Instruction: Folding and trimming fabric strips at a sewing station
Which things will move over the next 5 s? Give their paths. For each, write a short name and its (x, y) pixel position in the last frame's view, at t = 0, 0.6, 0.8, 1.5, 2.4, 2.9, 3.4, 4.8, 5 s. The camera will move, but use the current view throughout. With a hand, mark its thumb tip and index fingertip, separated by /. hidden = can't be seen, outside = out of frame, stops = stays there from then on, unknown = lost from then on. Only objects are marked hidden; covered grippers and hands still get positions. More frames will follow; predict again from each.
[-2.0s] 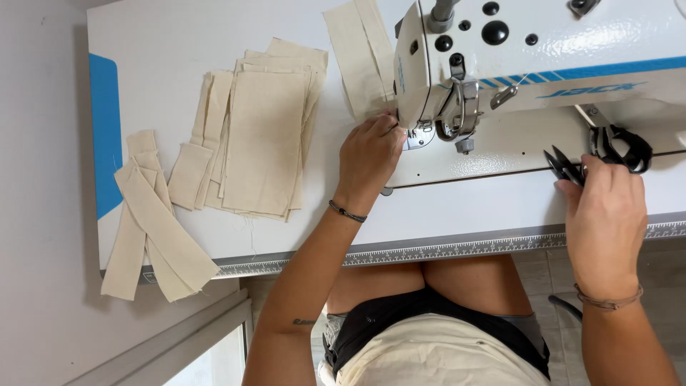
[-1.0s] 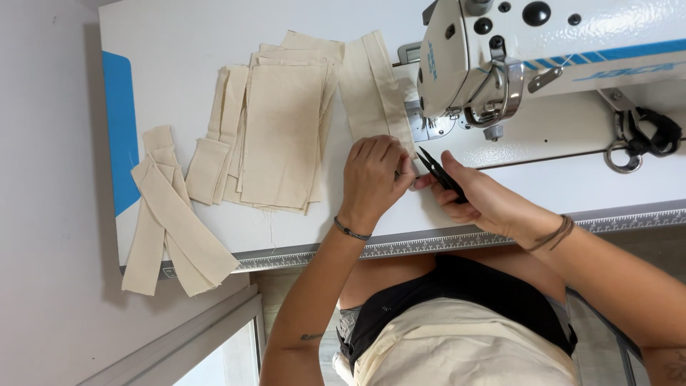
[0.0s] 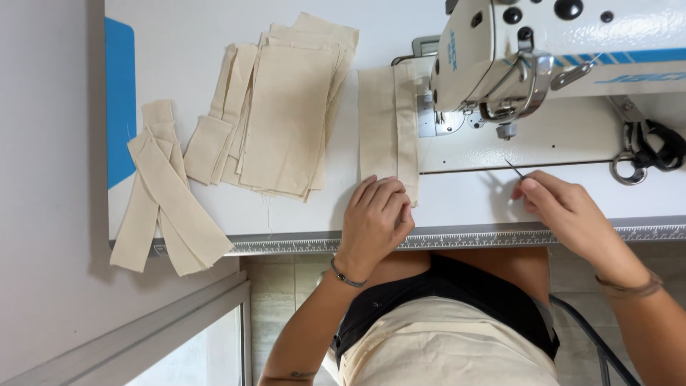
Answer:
small black thread snips: (527, 182) (436, 208) (436, 209) (431, 208) (445, 211) (440, 213) (440, 214) (567, 167) (567, 167)
seamed cream fabric strip: (388, 135) (389, 139) (389, 138) (388, 137) (387, 138) (386, 137) (387, 137) (398, 207) (412, 229)
left hand: (403, 203)/(404, 206) (407, 207)/(404, 209) (407, 207)/(404, 209) (406, 208)/(403, 209) (408, 209)/(405, 209) (407, 209)/(404, 209) (408, 208)/(406, 208) (411, 211)/(402, 184) (416, 216)/(409, 196)
right hand: (526, 181)/(516, 205) (437, 203)/(442, 234) (435, 204)/(441, 234) (431, 204)/(440, 234) (437, 217)/(450, 220) (435, 218)/(448, 222) (434, 216)/(449, 223) (429, 243)/(419, 227) (457, 243)/(442, 241)

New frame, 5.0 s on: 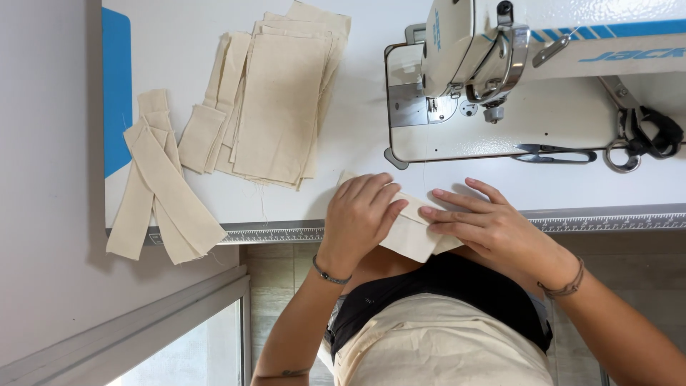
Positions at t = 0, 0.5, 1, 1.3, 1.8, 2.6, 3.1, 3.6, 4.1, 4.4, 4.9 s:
seamed cream fabric strip: (401, 217) (450, 210) (445, 189) (431, 178) (443, 178) (441, 174) (446, 196) (433, 191) (439, 188) (444, 195) (433, 193)
left hand: (406, 205)/(399, 185) (401, 133)/(378, 99) (440, 137)/(399, 90) (429, 176)/(430, 146) (437, 193)/(429, 149) (431, 174)/(420, 139) (439, 200)/(434, 145) (444, 207)/(439, 153) (441, 192)/(422, 157) (441, 194)/(428, 155) (422, 161)/(416, 159)
right hand: (445, 230)/(431, 229) (500, 199)/(474, 192) (423, 233)/(427, 184) (432, 193)/(432, 185) (452, 219)/(484, 188) (468, 233)/(473, 252) (469, 271)/(467, 244) (435, 207)/(433, 177) (447, 198)/(476, 180) (449, 222)/(482, 193) (448, 221)/(434, 200)

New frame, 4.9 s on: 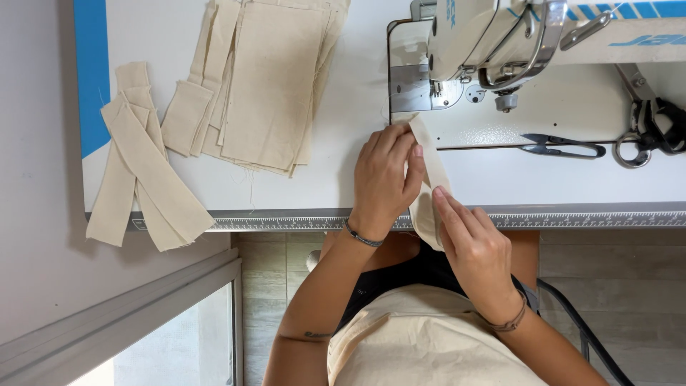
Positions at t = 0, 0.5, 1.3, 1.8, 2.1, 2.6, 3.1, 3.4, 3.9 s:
seamed cream fabric strip: (431, 184) (429, 184) (422, 171) (423, 174) (424, 174) (423, 176) (426, 185) stops
left hand: (421, 149)/(414, 148) (431, 129)/(408, 132) (447, 160)/(416, 116) (426, 172)/(425, 130) (427, 177)/(427, 137) (426, 179)/(421, 134) (430, 189)/(429, 140) (429, 188)/(426, 137) (427, 188)/(417, 134)
right hand: (445, 214)/(431, 192) (455, 234)/(455, 226) (430, 255)/(427, 253) (427, 216)/(426, 178) (427, 213)/(423, 177) (422, 215)/(418, 173) (431, 209)/(434, 156) (426, 193)/(430, 136) (430, 193)/(436, 135)

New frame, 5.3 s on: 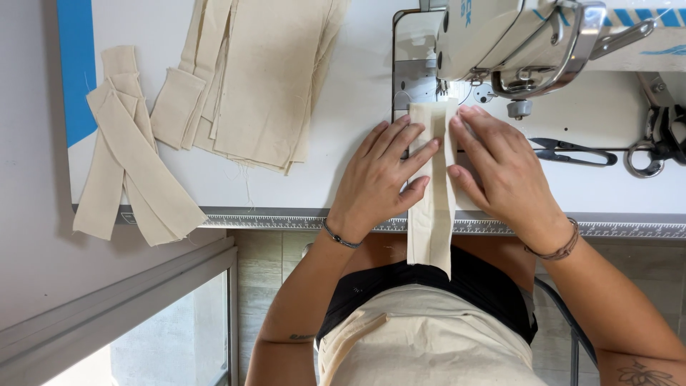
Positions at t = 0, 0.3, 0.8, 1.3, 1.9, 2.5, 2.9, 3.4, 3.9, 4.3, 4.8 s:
seamed cream fabric strip: (432, 187) (430, 186) (430, 188) (429, 188) (429, 187) (428, 173) (425, 169) (424, 169) (423, 165) (425, 171) (426, 176)
left hand: (430, 175)/(436, 139) (426, 176)/(432, 146) (426, 176)/(429, 133) (425, 177)/(433, 130) (427, 171)/(438, 131) (439, 145)/(433, 117) (435, 139)/(432, 113) (433, 138)/(431, 113) (426, 193)/(430, 170) (414, 241)/(426, 223) (412, 250)/(420, 242)
right hand: (447, 164)/(450, 118) (447, 163)/(440, 144) (444, 168)/(440, 141) (441, 169)/(438, 134) (444, 164)/(441, 133) (442, 149)/(438, 117) (441, 151)/(439, 114) (440, 151)/(438, 112) (441, 210)/(433, 192) (439, 243)/(429, 234) (443, 258)/(435, 249)

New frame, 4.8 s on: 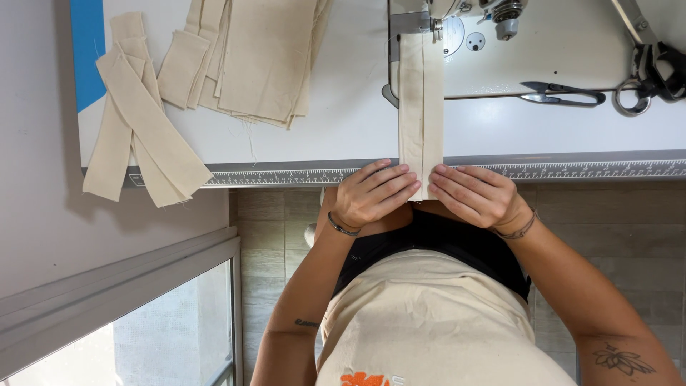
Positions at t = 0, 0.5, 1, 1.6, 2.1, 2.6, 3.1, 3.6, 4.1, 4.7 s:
left hand: (410, 192)/(417, 186) (411, 194)/(421, 185) (409, 196)/(422, 187) (457, 105)/(448, 60) (453, 93)/(440, 41) (451, 90)/(441, 42) (452, 91)/(442, 42) (451, 89)/(443, 41) (451, 88)/(447, 42) (447, 84)/(445, 43)
right hand: (440, 194)/(432, 191) (440, 196)/(431, 192) (447, 198)/(434, 195) (434, 194)/(430, 192) (431, 192)/(427, 190) (436, 190)/(428, 188) (436, 190)/(428, 188) (433, 188)/(429, 188) (433, 186)/(429, 187) (666, 77)/outside

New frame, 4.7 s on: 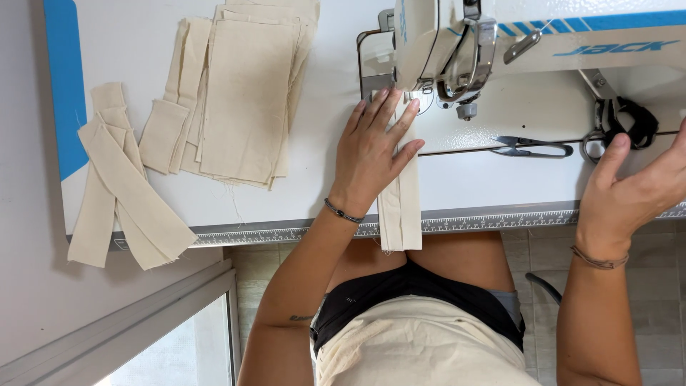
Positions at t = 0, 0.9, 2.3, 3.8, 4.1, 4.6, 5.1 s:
seamed cream fabric strip: (399, 170) (397, 172) (395, 153) (391, 133) (390, 125) (390, 113) (390, 102)
left hand: (421, 139)/(416, 102) (421, 145)/(418, 106) (415, 153)/(421, 124) (411, 145)/(417, 120) (409, 137)/(414, 111) (403, 146)/(408, 124) (400, 145)/(402, 118)
right hand: (627, 136)/outside (625, 138)/(685, 123) (408, 239)/(407, 206) (402, 220)/(403, 185) (402, 218)/(401, 179) (401, 210)/(401, 167) (404, 192)/(401, 155)

